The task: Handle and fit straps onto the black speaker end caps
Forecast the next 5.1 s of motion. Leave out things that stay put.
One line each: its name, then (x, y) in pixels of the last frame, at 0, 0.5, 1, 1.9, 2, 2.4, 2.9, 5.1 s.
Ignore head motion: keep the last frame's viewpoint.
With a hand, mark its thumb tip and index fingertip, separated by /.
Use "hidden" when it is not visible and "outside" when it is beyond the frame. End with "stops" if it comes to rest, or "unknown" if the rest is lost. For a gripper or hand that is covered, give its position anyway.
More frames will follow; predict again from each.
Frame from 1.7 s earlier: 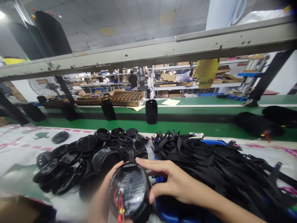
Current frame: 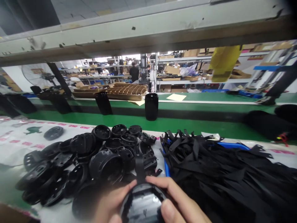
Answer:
black cylindrical speaker with strapped end cap: hidden (136, 169) outside outside outside outside outside outside

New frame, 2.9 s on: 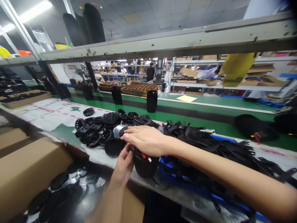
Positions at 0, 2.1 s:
black cylindrical speaker with strapped end cap: (146, 161) (152, 152)
left hand: (132, 149)/(136, 141) (153, 149)/(147, 147)
right hand: (122, 136)/(122, 139) (138, 109)/(130, 108)

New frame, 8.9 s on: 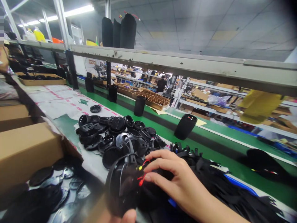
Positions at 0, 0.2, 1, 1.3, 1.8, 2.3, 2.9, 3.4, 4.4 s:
black cylindrical speaker body: (155, 195) (155, 195) (154, 187) (153, 187) (160, 185) (160, 183) (160, 186) (157, 184) (157, 184)
black end cap with strap: hidden hidden (125, 183) (127, 182) (136, 176) (151, 175) (151, 180) (157, 175) (158, 176)
right hand: (144, 175)/(143, 177) (144, 177)/(146, 182) (146, 170)/(139, 164) (144, 169)/(141, 172) (153, 168)/(145, 160) (160, 179)/(149, 175) (159, 190)/(145, 166) (146, 208)/(168, 154) (169, 199)/(163, 150)

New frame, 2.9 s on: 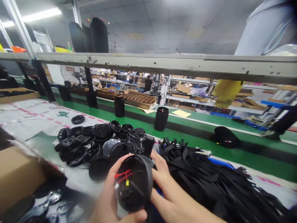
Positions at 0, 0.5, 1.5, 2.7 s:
black end cap with strap: (134, 183) (142, 175) stops
left hand: (146, 209)/(125, 159) (155, 196)/(134, 154) (149, 195)/(136, 154) (141, 198)/(132, 156)
right hand: (146, 190)/(131, 169) (135, 211)/(154, 152) (153, 196)/(147, 149) (150, 201)/(147, 152)

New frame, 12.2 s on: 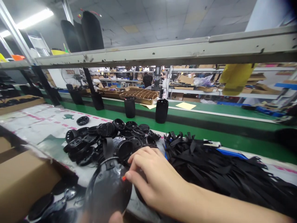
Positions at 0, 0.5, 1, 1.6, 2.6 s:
black cylindrical speaker body: (146, 192) (145, 189) (152, 179) (149, 184) (151, 180)
black end cap with strap: hidden hidden (137, 179) (148, 173) (149, 172)
right hand: (127, 174)/(133, 181) (126, 171)/(133, 177) (159, 178)/(152, 152) (150, 218)/(167, 152) (150, 205)/(155, 152)

